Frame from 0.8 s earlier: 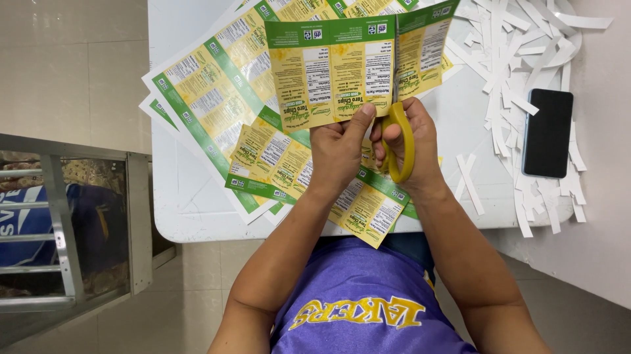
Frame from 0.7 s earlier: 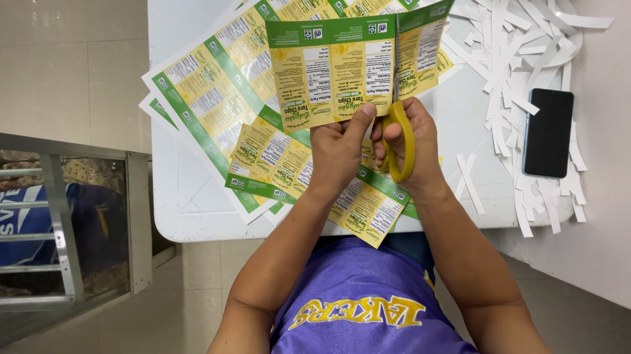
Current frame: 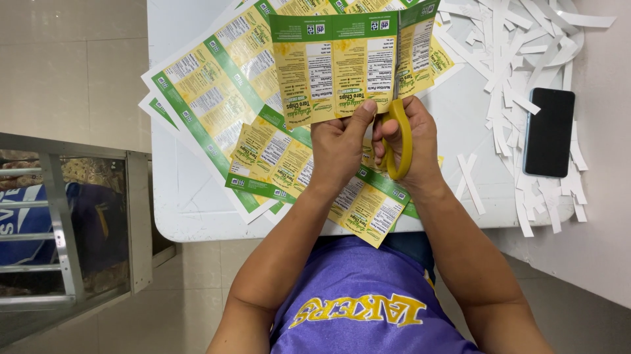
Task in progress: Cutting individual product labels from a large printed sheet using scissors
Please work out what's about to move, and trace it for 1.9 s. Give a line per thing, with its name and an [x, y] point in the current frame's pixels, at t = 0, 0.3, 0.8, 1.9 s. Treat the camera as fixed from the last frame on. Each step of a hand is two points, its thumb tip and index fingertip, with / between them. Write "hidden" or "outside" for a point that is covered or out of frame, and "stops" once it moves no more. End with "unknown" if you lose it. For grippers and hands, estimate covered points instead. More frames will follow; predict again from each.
yellow-handled scissors: [394, 108] [394, 107] [417, 99] [395, 111]
yellow and green two-label strip: [334, 69] [336, 70] [339, 88] [400, 33]
left hand: [374, 97]/[380, 128] [380, 98]/[379, 138] [377, 116]/[368, 122] [373, 60]/[376, 61]
right hand: [389, 122]/[387, 110] [386, 113]/[385, 112] [379, 122]/[406, 99] [403, 146]/[370, 115]

